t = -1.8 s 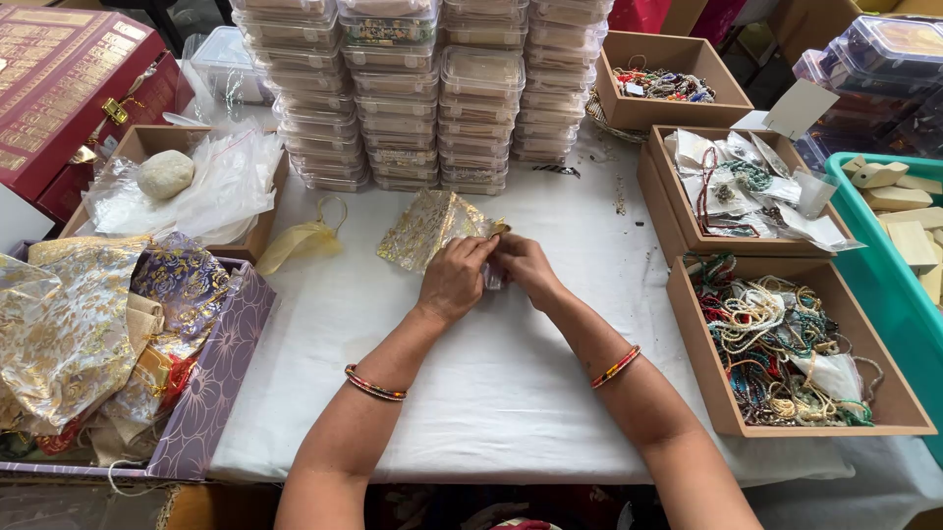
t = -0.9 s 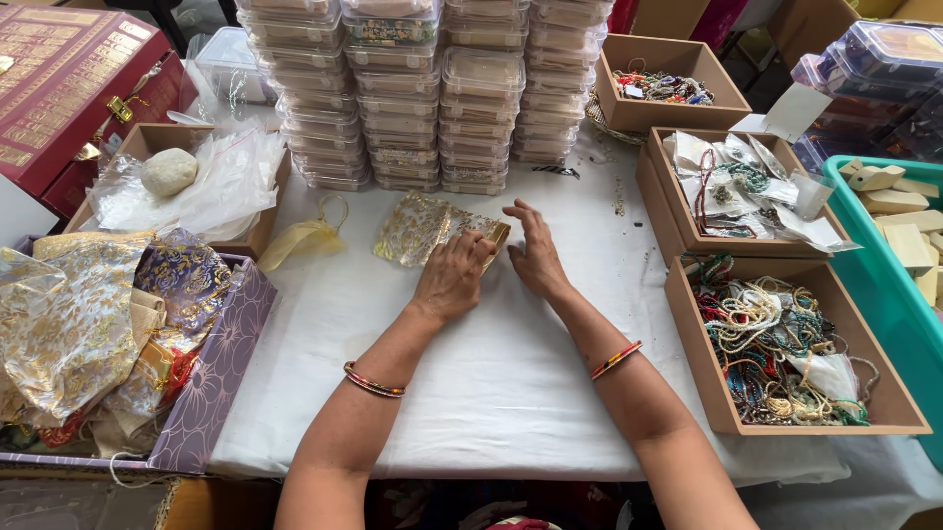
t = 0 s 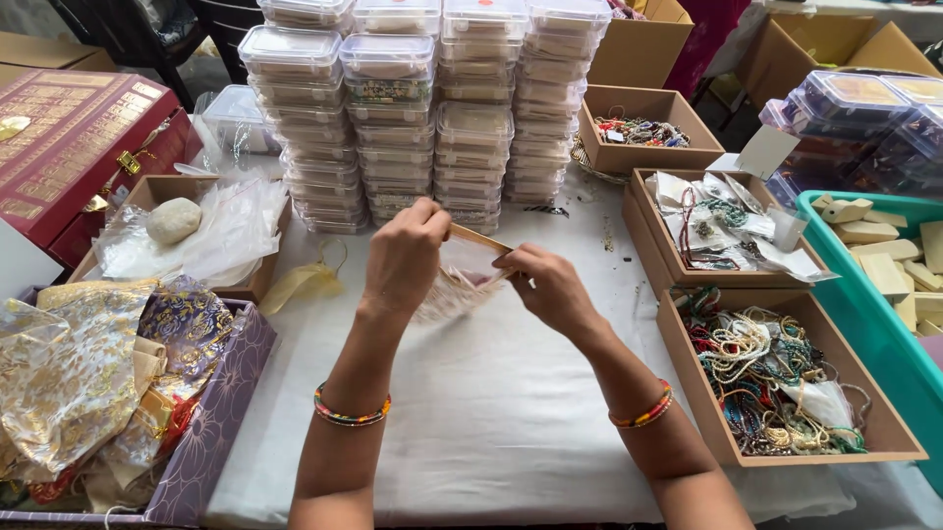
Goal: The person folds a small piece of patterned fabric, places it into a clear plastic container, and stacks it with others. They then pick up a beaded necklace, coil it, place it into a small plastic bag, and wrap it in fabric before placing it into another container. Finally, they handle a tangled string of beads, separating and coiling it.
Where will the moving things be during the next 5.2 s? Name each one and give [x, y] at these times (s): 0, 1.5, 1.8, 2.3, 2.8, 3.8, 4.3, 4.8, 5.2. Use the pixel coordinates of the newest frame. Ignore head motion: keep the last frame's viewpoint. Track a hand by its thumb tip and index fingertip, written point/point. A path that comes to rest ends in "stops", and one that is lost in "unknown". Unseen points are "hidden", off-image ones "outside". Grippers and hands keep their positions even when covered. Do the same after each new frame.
gold patterned fabric pouch: [460, 277] [499, 270] [489, 302] [496, 291] [491, 296] [493, 271] [499, 283] [493, 280] [493, 278]
left hand: [437, 227]/[442, 230] [467, 272]/[467, 263] [471, 269]/[459, 258] [471, 285]/[481, 282] [460, 266]/[485, 276] [488, 276]/[482, 270] [487, 282]/[490, 276] [486, 266]/[489, 266] [480, 273]/[485, 263]
right hand: [506, 276]/[495, 263] [551, 286]/[550, 278] [523, 269]/[522, 255] [476, 362]/[472, 323] [501, 297]/[491, 284] [519, 246]/[526, 223] [515, 251]/[504, 249] [501, 268]/[497, 263] [501, 270]/[496, 262]

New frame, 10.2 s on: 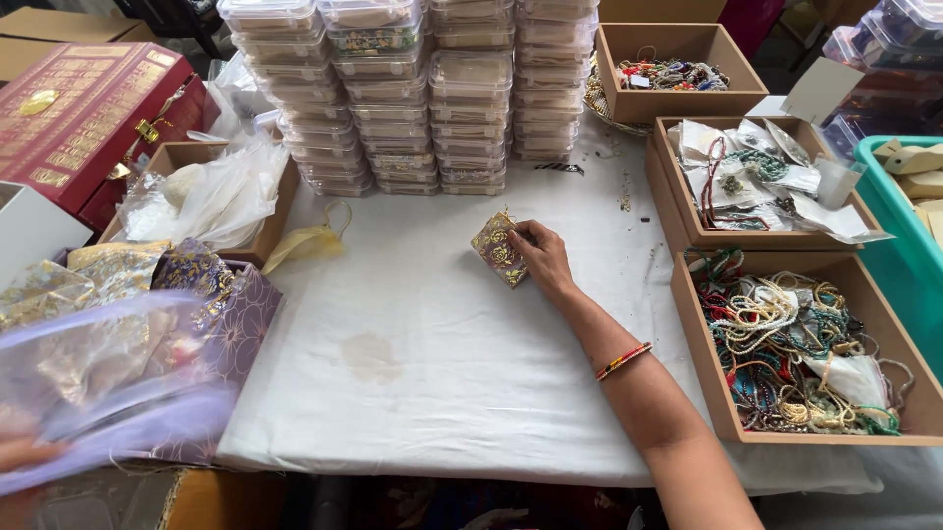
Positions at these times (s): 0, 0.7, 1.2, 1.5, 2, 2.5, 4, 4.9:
gold patterned fabric pouch: [500, 247] [507, 246] [518, 224] [481, 221] [468, 262] [464, 270] [464, 259] [470, 52]
small clear plastic container: [111, 383] [463, 282] [460, 242] [463, 254] [474, 264] [472, 268] [465, 260] [470, 55]
left hand: [113, 440]/[98, 416] [458, 237]/[461, 180] [432, 226]/[411, 222] [432, 233]/[431, 229] [453, 238]/[464, 225] [459, 247]/[460, 242] [452, 296]/[457, 259] [453, 255]/[448, 227]
right hand: [509, 232]/[509, 233] [513, 231]/[511, 231] [535, 216]/[532, 210] [505, 226]/[503, 216] [483, 246]/[479, 236] [476, 261]/[477, 255] [482, 290]/[485, 260] [490, 74]/[494, 50]

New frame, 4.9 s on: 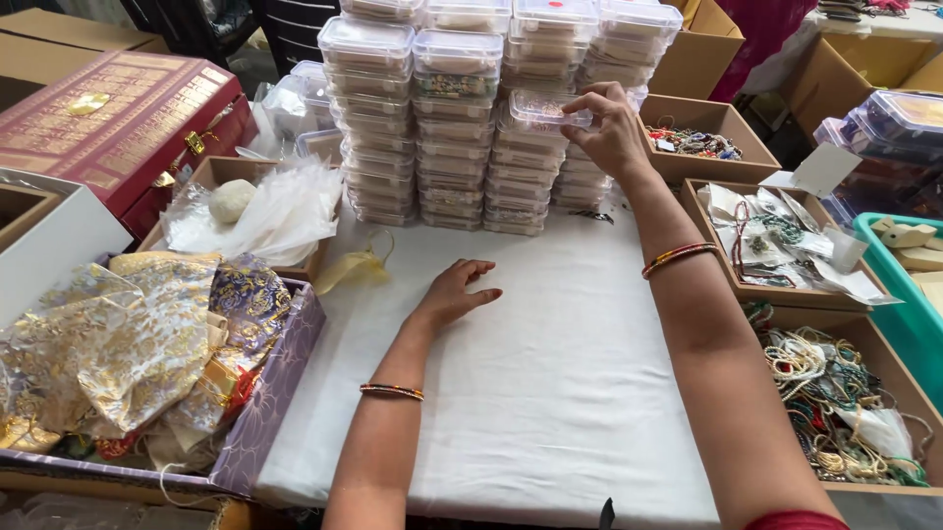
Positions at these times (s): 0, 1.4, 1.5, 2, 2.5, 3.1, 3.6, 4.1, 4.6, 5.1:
small clear plastic container: [548, 113] [529, 111] stops
white beaded necklace: hidden hidden hidden [878, 317] [693, 313] [550, 348] [543, 343] [520, 324] [507, 312] [505, 313]
left hand: [501, 295]/[493, 266] [459, 261]/[455, 260] [456, 258]/[452, 259] [456, 259]/[452, 261] [463, 264]/[461, 265] [538, 345]/[532, 323] [520, 308]/[516, 304] [487, 281]/[490, 275] [466, 270]/[472, 263] [465, 266]/[470, 262]
right hand: [559, 132]/[565, 111] [801, 390]/[796, 370] [798, 390]/[793, 376] [930, 291]/[932, 285] [734, 276]/[716, 263] [822, 335]/[823, 323] [817, 322]/[816, 328] [820, 332]/[820, 323] [785, 360]/[782, 350] [769, 360]/[772, 351]

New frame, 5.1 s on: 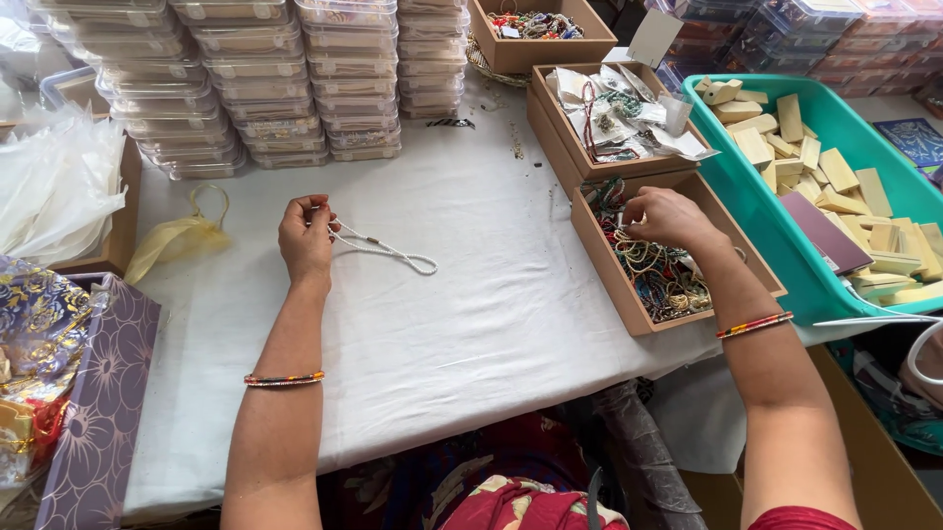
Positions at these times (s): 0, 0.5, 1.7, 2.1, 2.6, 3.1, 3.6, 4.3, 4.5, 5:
white beaded necklace: [382, 249] [382, 249] [385, 254] [397, 215] [372, 225] [382, 218] [381, 231] [384, 233] [391, 234] [361, 212]
white beaded necklace: hidden [656, 171] [395, 246] [401, 202] [372, 222] [381, 206] [382, 227] [384, 227] [393, 229] [363, 212]
left hand: [323, 208]/[328, 202] [327, 205]/[330, 200] [366, 197]/[360, 174] [380, 220]/[378, 218] [360, 203]/[364, 225] [362, 207]/[360, 235] [372, 210]/[380, 227] [371, 213]/[379, 225] [384, 216]/[396, 239] [340, 197]/[359, 194]
right hand: [628, 234]/[630, 225] [691, 98]/[689, 98] [386, 223]/[390, 193] [425, 177]/[428, 168] [411, 214]/[400, 182] [397, 195]/[398, 197] [386, 232]/[372, 208] [378, 227]/[388, 228] [396, 203]/[399, 206] [374, 249]/[378, 248]

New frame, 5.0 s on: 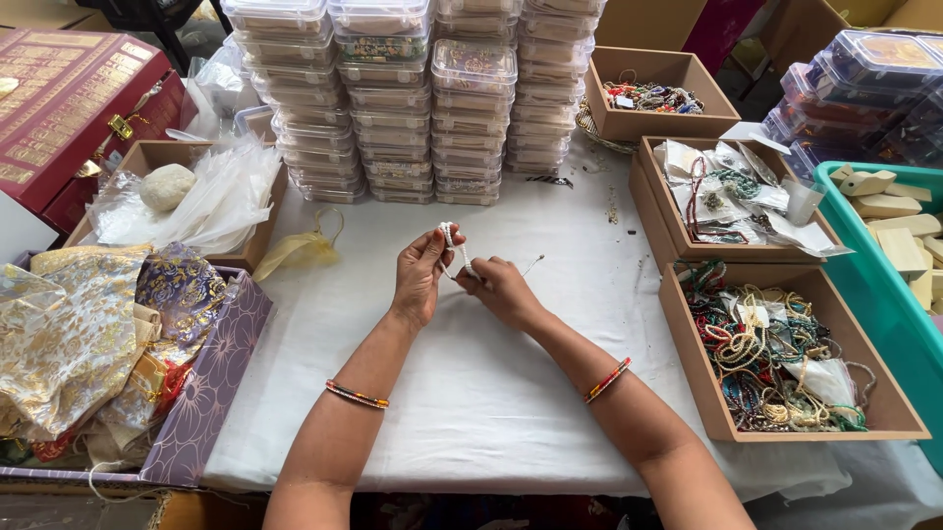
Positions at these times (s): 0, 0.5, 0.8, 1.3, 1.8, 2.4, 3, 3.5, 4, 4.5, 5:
white beaded necklace: [455, 247] [481, 274] [463, 247] [470, 259] [467, 266] [472, 267] [467, 260] [461, 263] [474, 279] [472, 271] [482, 274]
white beaded necklace: [457, 247] [483, 274] [465, 249] [472, 261] [470, 266] [474, 267] [470, 261] [464, 263] [475, 280] [473, 272] [484, 275]
left hand: [439, 232]/[456, 231] [474, 258]/[479, 279] [452, 240]/[472, 247] [470, 273]/[466, 258] [474, 275]/[478, 268] [476, 274]/[479, 261] [466, 258]/[468, 248] [464, 265]/[464, 254] [465, 269]/[481, 265] [465, 268]/[463, 252] [479, 266]/[477, 267]
right hand: [461, 283]/[465, 283] [488, 251]/[493, 251] [481, 267]/[485, 258] [481, 274]/[478, 270] [480, 271]/[473, 256] [477, 272]/[478, 262] [491, 261]/[492, 258] [468, 292]/[463, 293] [474, 278]/[477, 271] [477, 273]/[473, 264] [484, 267]/[482, 259]

